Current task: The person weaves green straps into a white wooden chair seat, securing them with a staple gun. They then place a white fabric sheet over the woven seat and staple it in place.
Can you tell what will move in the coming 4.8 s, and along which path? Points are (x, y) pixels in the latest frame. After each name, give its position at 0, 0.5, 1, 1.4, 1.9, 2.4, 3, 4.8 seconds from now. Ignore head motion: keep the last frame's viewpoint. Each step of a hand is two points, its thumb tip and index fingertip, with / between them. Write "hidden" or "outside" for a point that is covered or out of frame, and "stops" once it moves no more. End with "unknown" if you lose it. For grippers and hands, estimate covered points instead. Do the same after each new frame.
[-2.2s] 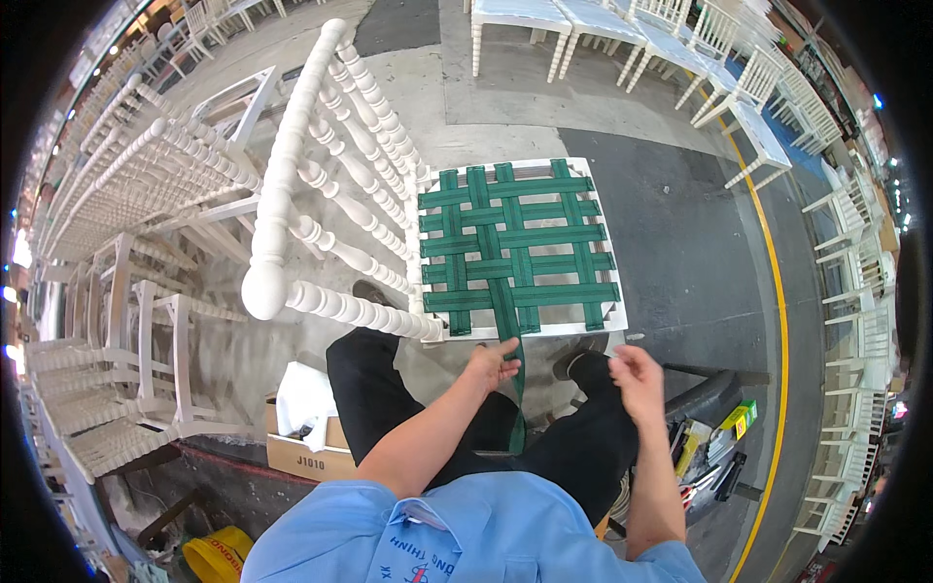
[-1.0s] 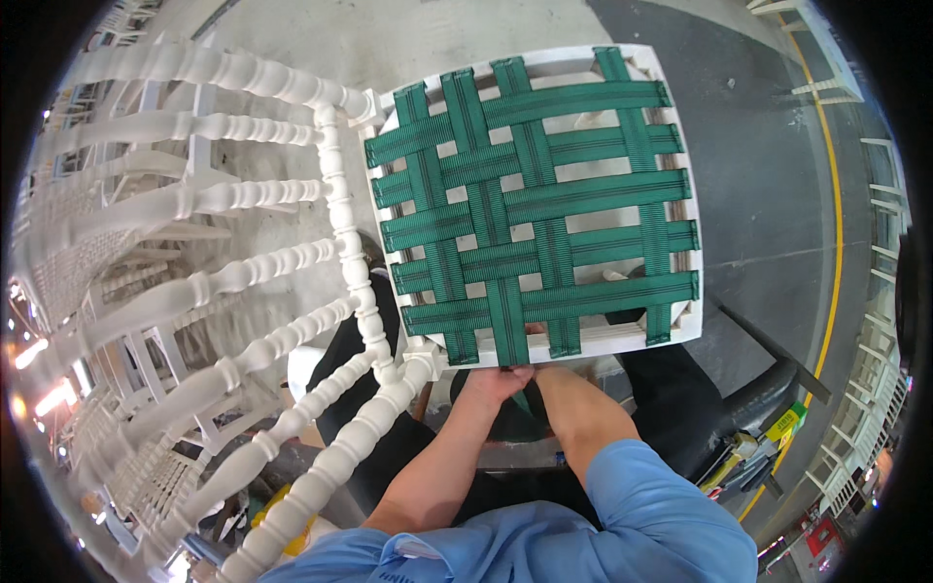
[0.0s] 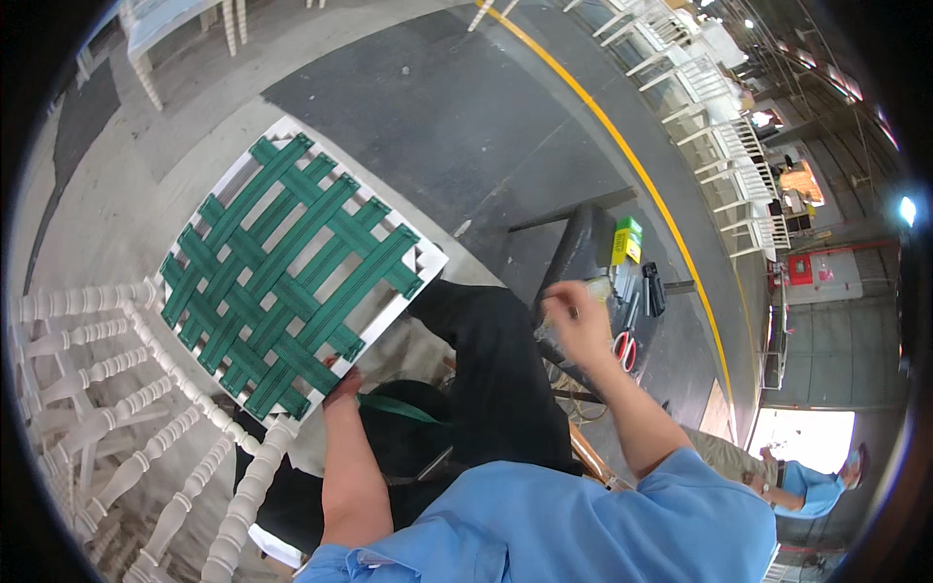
yellow pneumatic staple gun: (595, 293) (603, 295) (420, 385) (381, 382) (375, 390) (414, 373) (397, 380) (610, 345)
green webbing strap: (364, 396) (378, 404) (353, 357) (357, 350) (354, 345) (364, 372) (325, 383) (327, 412)
left hand: (316, 348)/(318, 347) (315, 348)/(318, 343) (319, 345)/(321, 335) (319, 349)/(322, 334) (323, 353)/(328, 339) (357, 368)/(368, 370) (311, 361)/(324, 370) (336, 402)/(303, 395)
right hand: (551, 305)/(552, 297) (598, 317)/(598, 291) (382, 382)/(386, 377) (345, 390)/(356, 382) (338, 397)/(349, 389) (375, 375)/(383, 366) (359, 385)/(366, 382) (607, 324)/(598, 325)

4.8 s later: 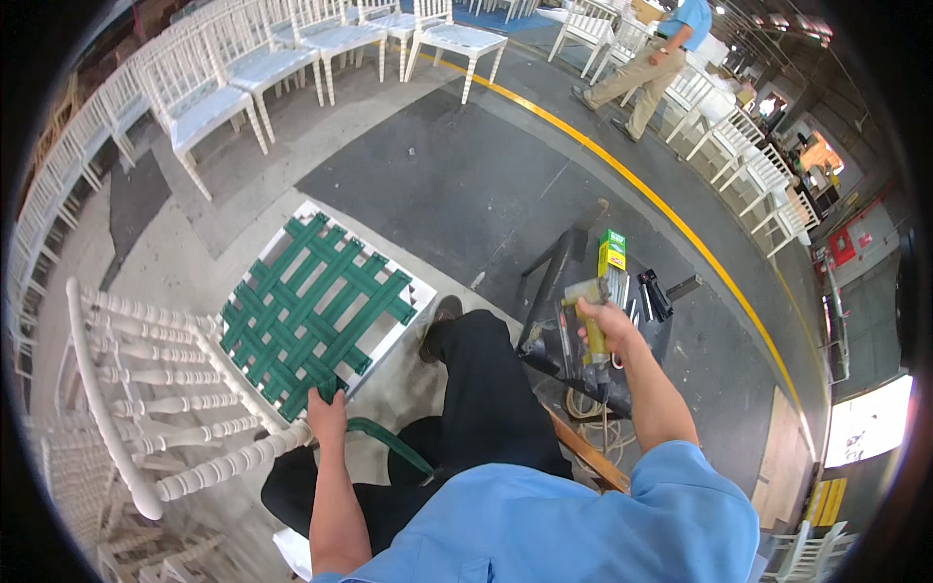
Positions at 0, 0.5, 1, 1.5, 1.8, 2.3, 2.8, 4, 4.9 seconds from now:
yellow pneumatic staple gun: (589, 321) (569, 286) stops
red and white handled scissors: (621, 354) (621, 354) (619, 330) (471, 320) (372, 377) (370, 382) (579, 295) (599, 307) hidden
green webbing strap: (335, 399) (330, 402) (336, 409) (335, 415) (328, 418) (338, 422) (291, 369) (386, 351) (356, 327)
left hand: (342, 388)/(317, 384) (339, 391)/(314, 388) (345, 403)/(320, 400) (313, 400)/(325, 399) (312, 402)/(319, 398) (330, 407)/(336, 407) (268, 360)/(275, 342) (355, 333)/(363, 330) (335, 334)/(335, 327)
right hand: (574, 296)/(573, 304) (597, 323)/(613, 318) (611, 344)/(631, 324) (493, 352)/(479, 308) (401, 390)/(385, 363) (386, 386)/(365, 380) (574, 294)/(593, 279) (430, 277)/(427, 260) (322, 281)/(326, 277)

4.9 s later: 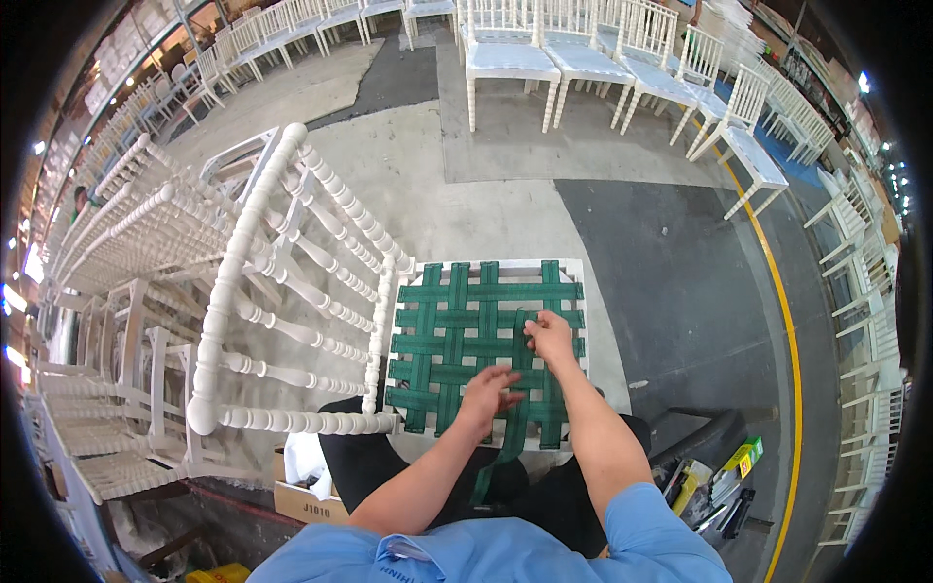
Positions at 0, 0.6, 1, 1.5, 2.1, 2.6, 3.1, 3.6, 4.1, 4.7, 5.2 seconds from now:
green webbing strap: (520, 382) (518, 335) (516, 330) (520, 326) (524, 313) (523, 337) (524, 332) (524, 318) (521, 296) (521, 346) (497, 375)
left hand: (502, 378)/(505, 368) (499, 313)/(512, 309) (504, 310)/(515, 304) (509, 307)/(520, 290) (519, 287)/(519, 291) (508, 375)/(507, 380) (514, 356)/(513, 346) (519, 296)/(519, 290) (519, 310)/(517, 287) (523, 295)/(518, 272) (516, 286)/(513, 264)
right hand: (526, 322)/(531, 320) (525, 319)/(530, 316) (517, 304)/(523, 311) (526, 297)/(525, 309) (534, 293)/(538, 285) (536, 291)/(535, 286) (535, 294)/(534, 290) (532, 295)/(530, 288) (523, 264)/(526, 265) (582, 269)/(581, 270) (676, 524)/(681, 526)

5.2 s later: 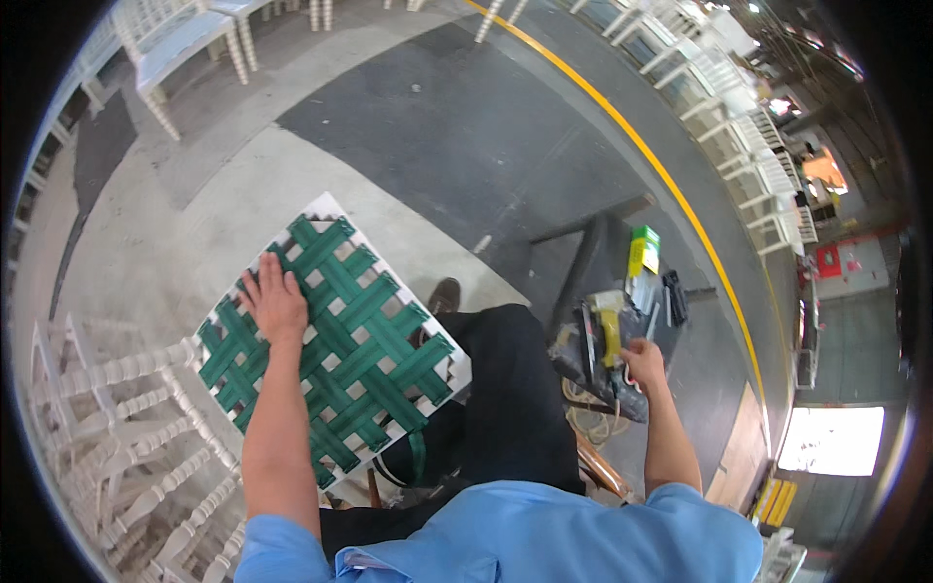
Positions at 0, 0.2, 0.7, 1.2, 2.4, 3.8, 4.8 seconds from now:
yellow pneumatic staple gun: (608, 328) (606, 323) (556, 307) (282, 255) (272, 267) (614, 333) hidden
green webbing strap: (347, 361) (337, 362) (350, 326) (364, 335) (364, 335) (363, 386) (386, 398)
left hand: (289, 272)/(271, 252) (292, 275)/(274, 256) (296, 270)/(276, 250) (300, 268)/(277, 247) (291, 279)/(288, 268) (390, 424)/(404, 429) (341, 396)/(350, 393)
right hand: (625, 351)/(631, 348) (602, 336)/(611, 329) (565, 294)/(564, 264) (269, 230)/(281, 234) (263, 253)/(276, 254) (602, 305)/(596, 308) (572, 312)/(569, 296)

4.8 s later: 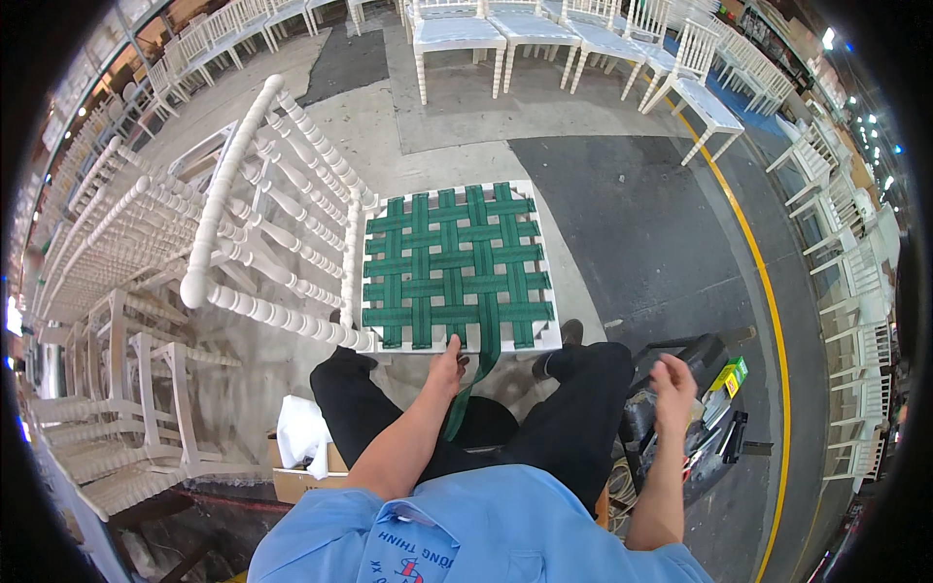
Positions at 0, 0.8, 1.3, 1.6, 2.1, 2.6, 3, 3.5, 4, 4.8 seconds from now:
yellow pneumatic staple gun: hidden (682, 421) (682, 421) (682, 421) (682, 421) (682, 421) (682, 421) (691, 434) (613, 383) (521, 362)
green webbing strap: (485, 357) (492, 355) (485, 381) (488, 377) (492, 398) (490, 395) (475, 360) (490, 363) (506, 357) (516, 356)
left hand: (457, 330)/(461, 338) (501, 357)/(494, 348) (498, 428)/(487, 428) (483, 378)/(493, 390) (472, 344)/(489, 338) (479, 334)/(496, 330) (479, 323)/(495, 322) (482, 320)/(496, 318) (484, 315)/(498, 312) (486, 323)/(498, 318)
right hand: (658, 365)/(661, 355) (504, 372)/(510, 368) (475, 366)/(481, 372) (472, 380)/(483, 385) (495, 369)/(508, 364) (504, 377)/(515, 363) (579, 378)/(577, 370) (675, 436)/(681, 431) (602, 363)/(607, 367) (504, 349)/(510, 353)

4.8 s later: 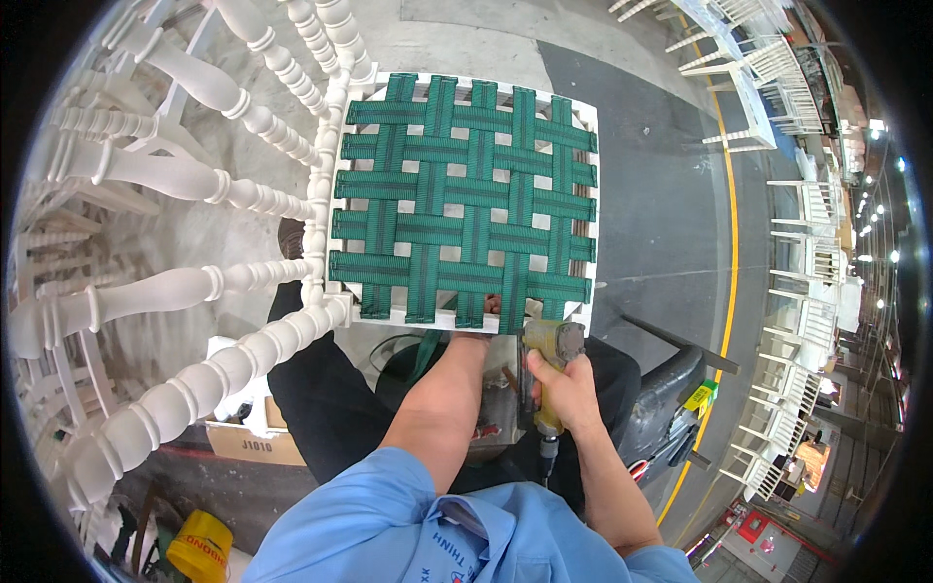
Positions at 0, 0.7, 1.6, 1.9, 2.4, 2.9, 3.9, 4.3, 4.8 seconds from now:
yellow pneumatic staple gun: (547, 372) (548, 378) (564, 391) (553, 369) (548, 366) (544, 373) (648, 433) stops
red and white handled scissors: (643, 466) (643, 466) (643, 466) (643, 466) (643, 466) (643, 466) (643, 466) (640, 467) (662, 464)
green webbing strap: (512, 324) (512, 319) (503, 323) (494, 311) (493, 311) (491, 314) (478, 331) (485, 341) (483, 337)
left hand: (481, 272)/(498, 270) (486, 277)/(502, 278) (510, 311)/(504, 322) (517, 283)/(512, 300) (519, 282)/(515, 300) (520, 279)/(520, 299) (499, 339)/(486, 300) (509, 332)/(491, 309) (503, 295)/(504, 305)
right hand: (530, 352)/(531, 352) (529, 361)/(526, 360) (552, 367)/(548, 368) (537, 346)/(535, 348) (528, 345)/(531, 345) (527, 348)/(526, 349) (643, 434)/(635, 434) (624, 465)/(642, 458) (641, 442)/(662, 427)

